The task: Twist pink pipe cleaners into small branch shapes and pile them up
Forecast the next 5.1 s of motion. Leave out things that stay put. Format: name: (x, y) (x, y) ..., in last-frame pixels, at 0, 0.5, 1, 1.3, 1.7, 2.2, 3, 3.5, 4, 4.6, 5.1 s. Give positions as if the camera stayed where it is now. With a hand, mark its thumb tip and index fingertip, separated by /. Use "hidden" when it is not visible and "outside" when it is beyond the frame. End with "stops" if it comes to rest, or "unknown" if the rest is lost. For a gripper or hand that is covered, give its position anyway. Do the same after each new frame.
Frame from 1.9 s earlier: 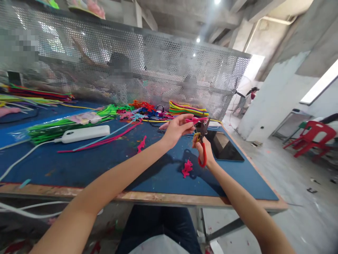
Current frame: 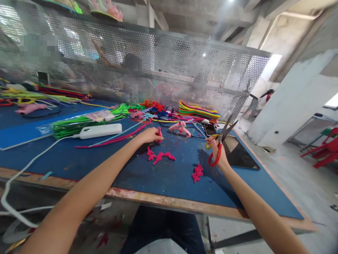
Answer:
red and yellow scissors: (219, 142) (207, 153) (204, 152) (219, 141) (218, 140) (216, 141) (213, 142) (212, 143) (212, 144) (205, 148) (203, 150)
small pink pipe cleaner branch: (169, 156) (169, 156) (169, 156) (169, 156) (169, 156) (172, 155) (189, 169) stops
small pink pipe cleaner branch: (160, 133) (190, 128) (192, 137) (189, 149) (185, 157) stops
small pink pipe cleaner branch: (158, 158) (158, 158) (158, 158) (158, 158) (158, 158) (158, 158) (158, 158) (155, 161) (185, 139) (190, 134) (190, 136)
left hand: (165, 140)/(161, 141) (189, 132)/(189, 139) (193, 139)/(191, 147) (190, 142)/(192, 147) (160, 157)/(161, 155) (169, 158)/(174, 152) (161, 159)/(167, 151) (162, 159)/(160, 157) (183, 140)/(182, 136) (193, 137)/(190, 137) (193, 139)/(190, 140)
right hand: (212, 140)/(209, 141) (197, 152)/(203, 154) (197, 152)/(205, 160) (212, 142)/(208, 143) (212, 139)/(208, 141) (210, 140)/(208, 141) (206, 143)/(207, 143) (206, 143)/(207, 143) (205, 144)/(206, 144) (199, 151)/(201, 154) (197, 152)/(201, 158)

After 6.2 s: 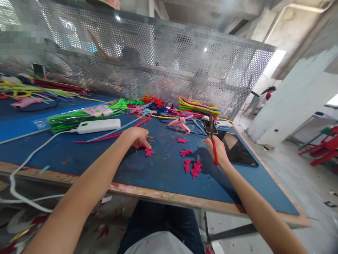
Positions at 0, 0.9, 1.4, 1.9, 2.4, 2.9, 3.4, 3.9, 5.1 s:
red and yellow scissors: (213, 140) (203, 147) (200, 148) (199, 149) (202, 149) (217, 141) (217, 146) (222, 147) (222, 147)
small pink pipe cleaner branch: (149, 151) (185, 136) (187, 137) (186, 137) (186, 136) (177, 153) (182, 153) (178, 162) (178, 162)
left hand: (151, 151)/(143, 145) (188, 138)/(187, 138) (189, 139)/(181, 132) (188, 138)/(180, 133) (187, 139)/(181, 134) (180, 146)/(180, 147) (184, 156)/(185, 156) (188, 152)/(188, 149) (187, 138)/(188, 136)
right hand: (206, 139)/(205, 142) (195, 151)/(203, 150) (191, 154)/(201, 154) (192, 154)/(200, 156) (195, 150)/(205, 158) (210, 137)/(216, 149) (214, 143)/(219, 139) (189, 157)/(187, 149) (200, 147)/(198, 147)

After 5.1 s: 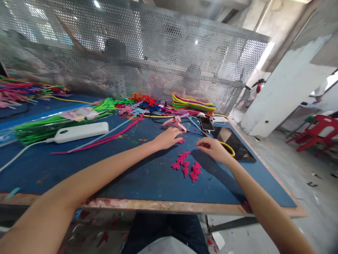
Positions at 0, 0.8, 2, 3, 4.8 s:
small pink pipe cleaner branch: (186, 169) (186, 169) (178, 150) (177, 145) hidden
small pink pipe cleaner branch: (183, 157) (183, 157) (176, 142) (174, 143) hidden
small pink pipe cleaner branch: (181, 142) (177, 135) (173, 138) (171, 141) hidden
small pink pipe cleaner branch: (176, 165) (176, 165) (176, 143) (175, 146) hidden
pile of pink pipe cleaner branches: (195, 171) (195, 171) (195, 171) (180, 148) (151, 135)
long pink pipe cleaner: (100, 143) (100, 143) (100, 143) (100, 143) (88, 148)
left hand: (184, 139)/(185, 136) (179, 138)/(180, 136) (178, 132)/(186, 137) (178, 132)/(186, 139) (156, 147)/(160, 136)
right hand: (198, 148)/(196, 147) (184, 143)/(184, 141) (181, 152)/(184, 152) (181, 139)/(180, 139) (104, 144)/(105, 145)

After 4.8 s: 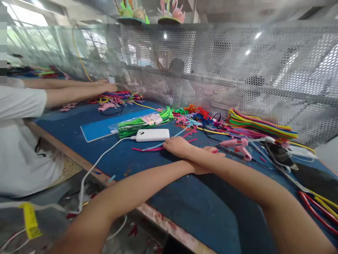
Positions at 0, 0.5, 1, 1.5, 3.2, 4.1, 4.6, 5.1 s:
pile of pink pipe cleaner branches: (213, 150) (216, 170) (214, 161) stops
long pink pipe cleaner: (158, 149) (169, 115) (204, 129) (228, 151) (245, 224) (227, 217) (228, 197) (232, 198)
left hand: (218, 166)/(224, 154) (222, 182)/(232, 157) (219, 151)/(217, 141) (219, 140)/(222, 147) (251, 175)/(266, 168) (248, 196)/(271, 206) (250, 171)/(251, 174) (246, 167)/(243, 164)
right hand: (168, 147)/(167, 148) (177, 120)/(173, 120) (211, 138)/(207, 135) (226, 160)/(216, 142) outside (273, 137)/(271, 138) (257, 141)/(258, 144) unknown

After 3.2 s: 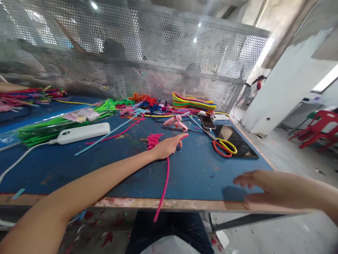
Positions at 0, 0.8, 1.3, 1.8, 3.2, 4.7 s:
long pink pipe cleaner: (167, 176) (162, 180) (164, 168) (165, 168) (167, 191) (140, 168)
left hand: (178, 143)/(187, 135) (178, 158)/(191, 159) (178, 141)/(181, 142) (176, 139)/(176, 137) (183, 144)/(183, 143) (182, 144)/(184, 143)
right hand: (249, 200)/(237, 188) (198, 112)/(199, 114) (194, 118)/(195, 120) unknown

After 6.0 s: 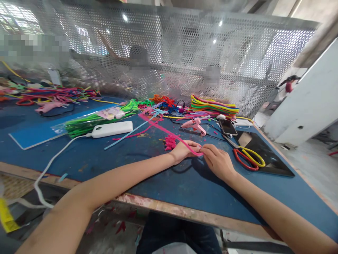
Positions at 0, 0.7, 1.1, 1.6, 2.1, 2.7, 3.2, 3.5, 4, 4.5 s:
red and yellow scissors: (245, 155) (245, 155) (245, 155) (245, 155) (245, 155) (245, 155) (245, 155) (245, 155) (245, 155) (238, 153)
long pink pipe cleaner: (170, 134) (190, 117) (192, 111) (198, 118) (189, 119) (187, 117) (191, 119) (173, 128) (181, 121) (179, 130)
translucent plastic stick: hidden hidden hidden hidden hidden hidden (224, 166) (224, 163) (225, 157) (227, 162)
left hand: (203, 149)/(202, 147) (204, 151)/(202, 150) (206, 154)/(204, 154) (205, 154)/(204, 152) (204, 156)/(202, 152) (205, 155)/(203, 154) (204, 151)/(201, 149) (203, 149)/(200, 150) (205, 145)/(202, 145) (204, 154)/(205, 155)
right hand: (205, 154)/(199, 151) (204, 149)/(203, 151) (205, 147)/(203, 148) (205, 147)/(204, 148) (205, 149)/(203, 149) (204, 151)/(202, 153) (253, 135)/(252, 134) (251, 132)/(248, 131) (253, 132)/(254, 130) (240, 148)/(244, 151)

